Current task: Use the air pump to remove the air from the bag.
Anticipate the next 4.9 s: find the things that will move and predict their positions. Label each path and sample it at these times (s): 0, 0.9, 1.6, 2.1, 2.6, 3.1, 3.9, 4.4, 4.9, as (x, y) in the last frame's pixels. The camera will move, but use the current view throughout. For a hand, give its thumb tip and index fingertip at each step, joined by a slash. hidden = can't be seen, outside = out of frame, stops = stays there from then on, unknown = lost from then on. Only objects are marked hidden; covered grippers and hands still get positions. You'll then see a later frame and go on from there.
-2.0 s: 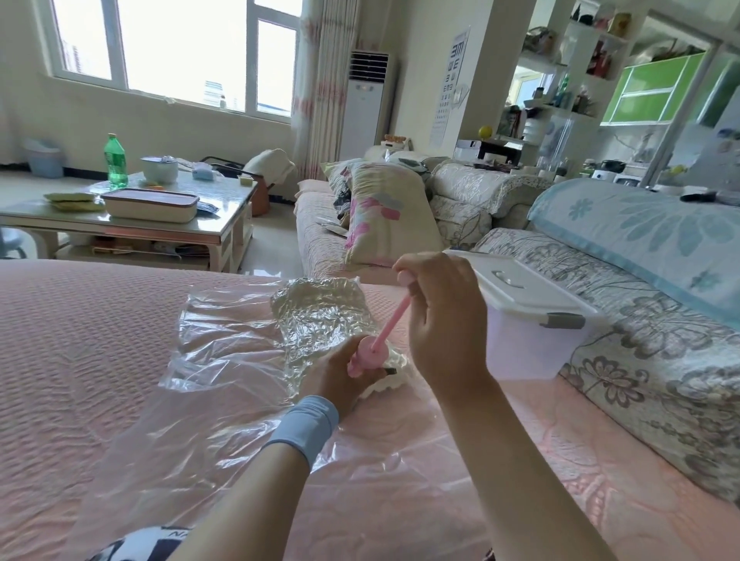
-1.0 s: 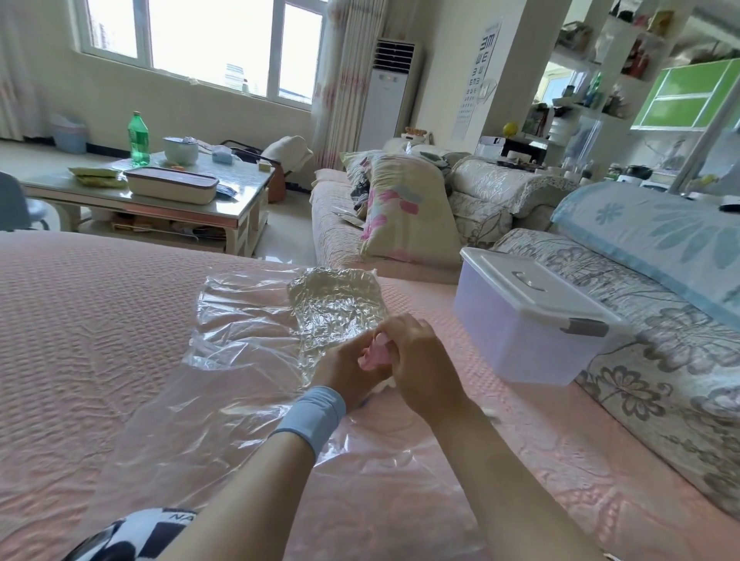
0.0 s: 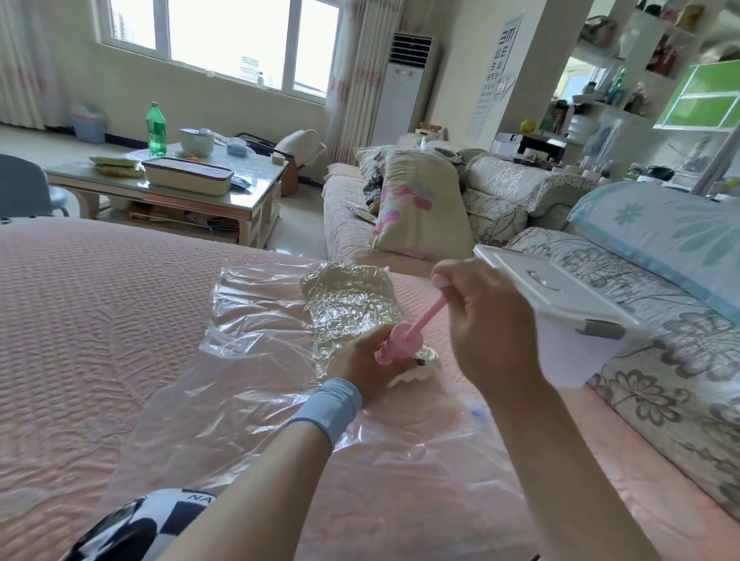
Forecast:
left hand: (417, 364)/(406, 329) (416, 370)/(408, 337) (411, 367)/(403, 329) (396, 369)/(400, 331) (404, 368)/(388, 341) (392, 375)/(396, 347) (388, 371)/(396, 344) (393, 370)/(390, 347) (410, 345)/(392, 318)
right hand: (446, 282)/(435, 276) (458, 263)/(443, 259) (452, 254)/(441, 255) (401, 343)/(397, 300) (383, 357)/(394, 328) (394, 354)/(406, 318) (386, 357)/(401, 331) (383, 357)/(403, 327) (422, 329)/(424, 327)

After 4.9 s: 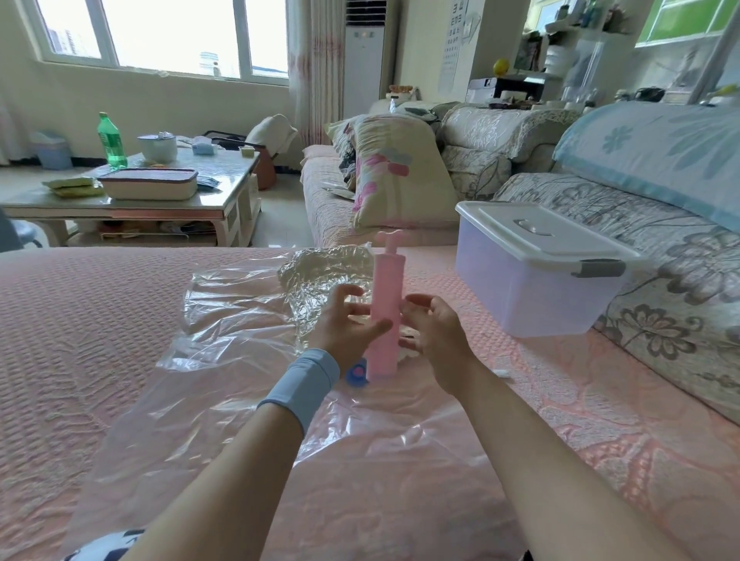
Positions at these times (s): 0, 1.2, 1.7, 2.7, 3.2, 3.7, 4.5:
pink hand air pump: (386, 310) (468, 326) stops
blue valve cap: hidden (485, 374) (472, 339) (353, 371) (348, 373) (351, 368) (355, 368)
left hand: (389, 322)/(367, 296) (451, 352)/(455, 342) (380, 358)/(387, 322) (341, 374)/(353, 325) (342, 376)/(351, 322) (346, 376)/(351, 322) (342, 382)/(350, 322)
right hand: (399, 303)/(402, 300) (486, 369)/(462, 354) (477, 336)/(467, 329) (356, 372)/(356, 356) (341, 387)/(342, 369) (334, 365)/(375, 362) (346, 367)/(371, 362)

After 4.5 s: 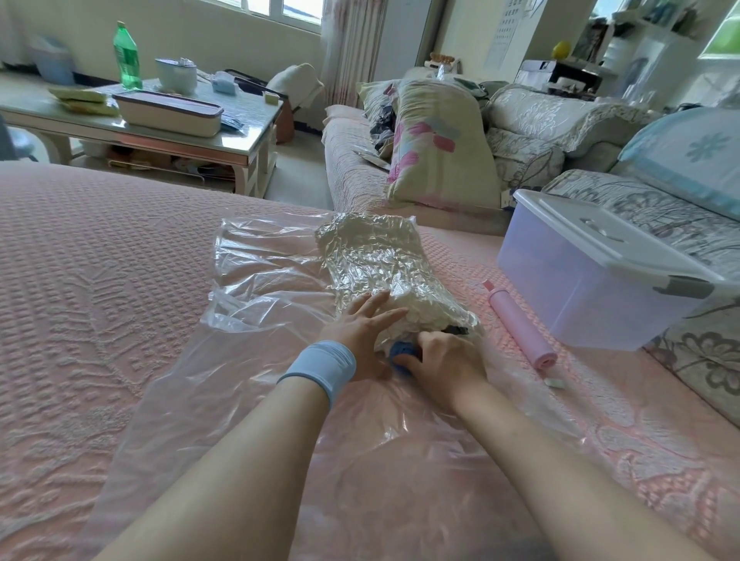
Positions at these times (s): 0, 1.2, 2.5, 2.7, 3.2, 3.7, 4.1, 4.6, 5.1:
clear vacuum bag with beige blanket: (384, 280) (384, 280) (381, 300) (379, 281) (368, 281) (358, 277) (371, 278) (375, 280) (377, 280)
blue valve cap: (402, 354) (401, 356) (373, 343) stops
left hand: (389, 368)/(406, 304) (387, 368)/(405, 304) (344, 503)/(373, 406) (355, 330)/(365, 309) (347, 247)/(374, 213) (346, 306)/(345, 273) (215, 264)/(241, 229) (184, 245)/(159, 240) (156, 272)/(161, 305)
right hand: (396, 352)/(420, 350) (403, 355)/(408, 347) (418, 455)/(416, 398) (469, 368)/(464, 332) (397, 327)/(404, 271) (391, 307)/(389, 257) (286, 323)/(295, 247) (325, 306)/(277, 265) (340, 314)/(323, 278)

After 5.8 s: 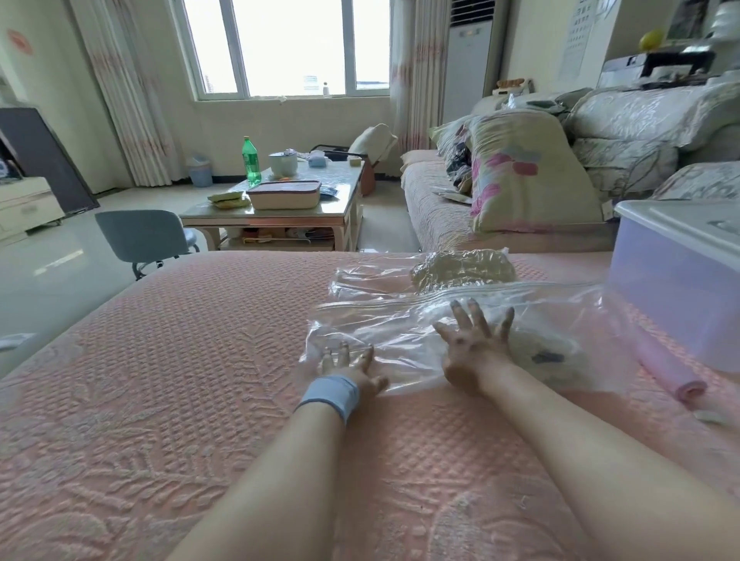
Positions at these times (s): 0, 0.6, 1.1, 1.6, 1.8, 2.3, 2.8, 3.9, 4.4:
clear vacuum bag with beige blanket: (468, 324) (455, 323) (448, 317) (439, 305) (440, 301) (455, 291) (376, 305) (421, 376) (432, 411)
blue valve cap: (481, 376) (481, 376) (481, 376) (498, 365) (506, 359) (533, 343) hidden hidden (303, 408)
left hand: (384, 375)/(368, 344) (498, 347)/(478, 310) (504, 360)/(500, 306) (501, 344)/(510, 284) (503, 344)/(511, 287) (525, 283)/(494, 255) (317, 263)/(331, 242) (414, 348)/(385, 317) (440, 353)/(416, 324)
right hand: (443, 348)/(434, 316) (522, 338)/(527, 308) (543, 381)/(524, 315) (556, 318)/(539, 277) (570, 325)/(663, 299) (529, 277)/(594, 251) (351, 364)/(361, 284) (428, 363)/(417, 337) (455, 370)/(464, 335)

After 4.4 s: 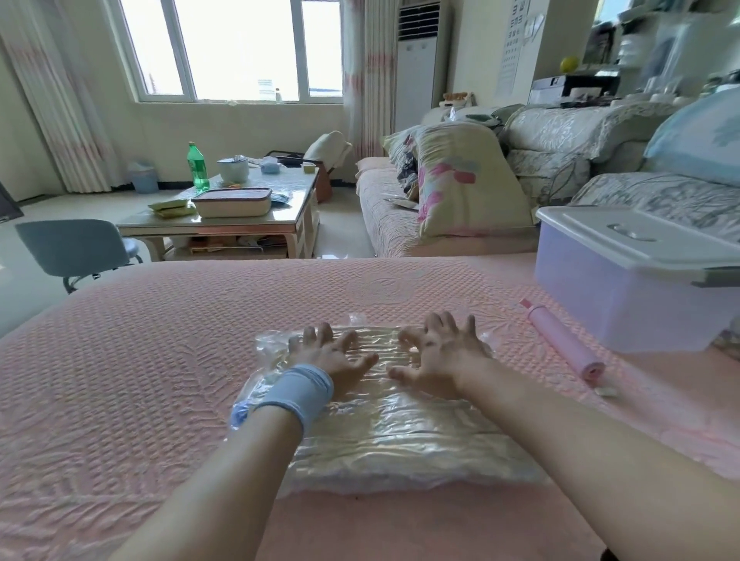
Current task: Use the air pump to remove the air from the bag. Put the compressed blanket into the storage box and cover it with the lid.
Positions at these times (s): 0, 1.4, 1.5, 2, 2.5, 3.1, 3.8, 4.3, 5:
clear vacuum bag with beige blanket: (387, 411) (397, 425) stops
blue valve cap: (239, 415) hidden hidden hidden hidden hidden hidden hidden (247, 450)
translucent purple storage box: (634, 295) (562, 274) (526, 270) (404, 278) (376, 322) (397, 339) hidden hidden hidden
white box lid with gray handle: (636, 235) (577, 217) (536, 216) (401, 220) (360, 246) (356, 265) (360, 271) (366, 266) (362, 274)
left hand: (375, 353)/(355, 327) (539, 271)/(541, 236) (518, 266)/(518, 229) (410, 261)/(395, 225) (366, 327)/(367, 298) (399, 283)/(391, 249) (405, 299)/(392, 259) (337, 281)/(310, 243) (240, 278)/(226, 259)
right hand: (388, 367)/(399, 335) (630, 264)/(590, 248) (590, 263)/(556, 241) (458, 272)/(438, 247) (433, 308)/(413, 261) (421, 307)/(422, 283) (486, 265)/(493, 242) (370, 309)/(366, 261) (336, 359)/(310, 295)

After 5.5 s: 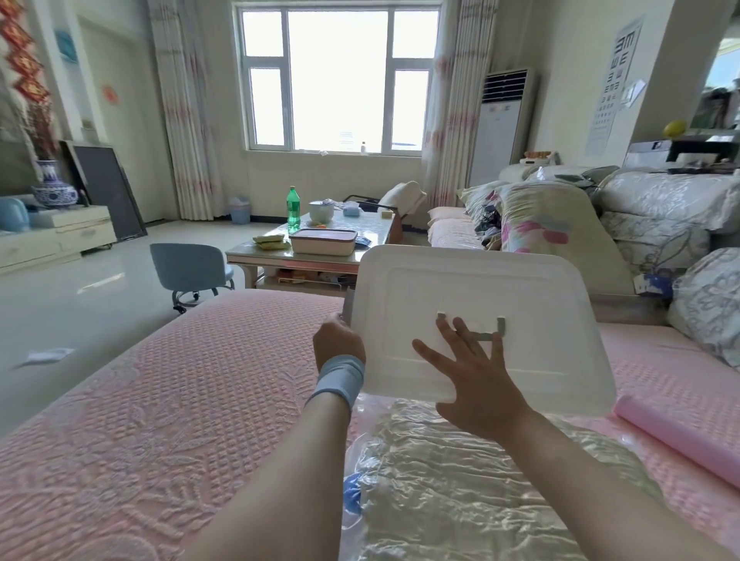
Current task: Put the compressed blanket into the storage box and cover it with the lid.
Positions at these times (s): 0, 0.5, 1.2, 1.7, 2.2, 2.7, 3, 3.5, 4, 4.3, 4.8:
clear vacuum bag with beige blanket: (462, 492) (462, 492) (462, 492) (462, 492) (462, 492) (462, 492) (462, 492) (462, 492) (462, 492) (462, 492) outside
translucent purple storage box: (376, 405) (421, 392) (492, 336) stops
white box lid with gray handle: (474, 329) (480, 319) (466, 290) (528, 275) outside outside outside stops
left hand: (340, 322)/(345, 321) (410, 326)/(396, 291) (438, 300)/(442, 286) (530, 304)/(524, 269) outside/(739, 368) (739, 434)/(733, 403) (635, 358)/(634, 341) (515, 354)/(508, 311) (406, 369)/(412, 348) (383, 394)/(367, 370) (404, 433)/(384, 410)
right hand: (439, 400)/(416, 339) (461, 390)/(461, 314) (492, 321)/(492, 305) (600, 307)/(572, 287) outside outside (654, 372)/(635, 330) (592, 349)/(558, 318) (446, 417)/(428, 379) (405, 415)/(389, 372) (403, 426)/(399, 385)

